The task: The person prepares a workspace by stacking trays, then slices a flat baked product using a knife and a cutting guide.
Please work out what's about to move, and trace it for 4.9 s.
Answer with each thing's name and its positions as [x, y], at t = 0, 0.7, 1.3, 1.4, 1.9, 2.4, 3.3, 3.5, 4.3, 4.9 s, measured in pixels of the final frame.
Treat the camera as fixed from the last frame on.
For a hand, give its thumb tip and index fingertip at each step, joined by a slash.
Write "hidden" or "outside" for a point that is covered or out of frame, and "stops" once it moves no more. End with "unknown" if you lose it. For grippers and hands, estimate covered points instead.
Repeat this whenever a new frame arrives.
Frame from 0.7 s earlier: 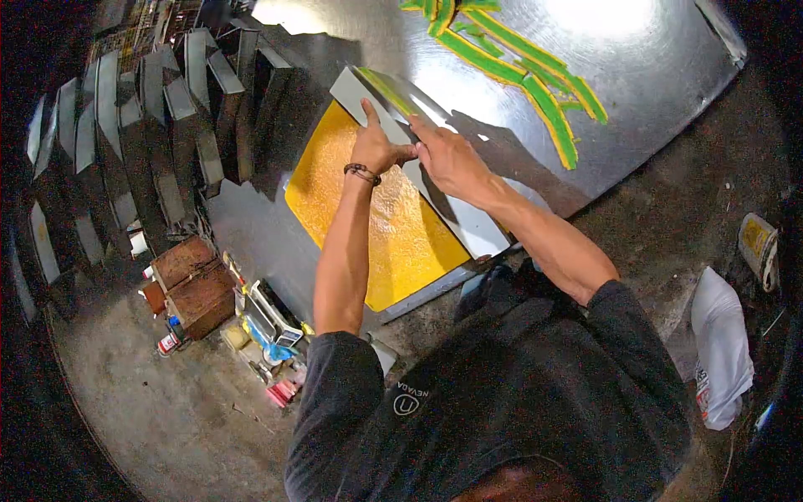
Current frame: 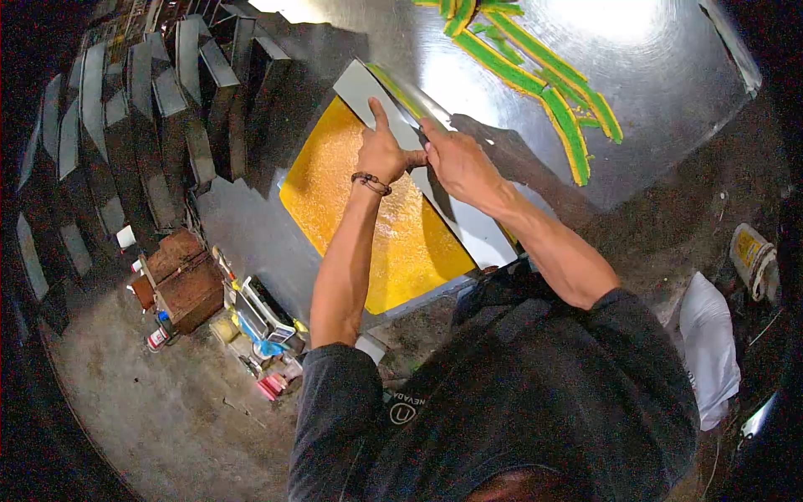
long kitchen knife: [406, 103] [410, 105] [420, 116] [420, 117] [448, 150] [488, 202] [524, 262] [529, 268] [507, 222] [407, 107]
right hand: [428, 146]/[425, 122] [426, 141]/[424, 124] [445, 161]/[441, 140] [448, 166]/[443, 145] [475, 198]/[469, 171] [507, 246]/[504, 216] [537, 297]/[537, 269] [542, 305]/[544, 277] [525, 258]/[523, 226] [429, 140]/[422, 125]

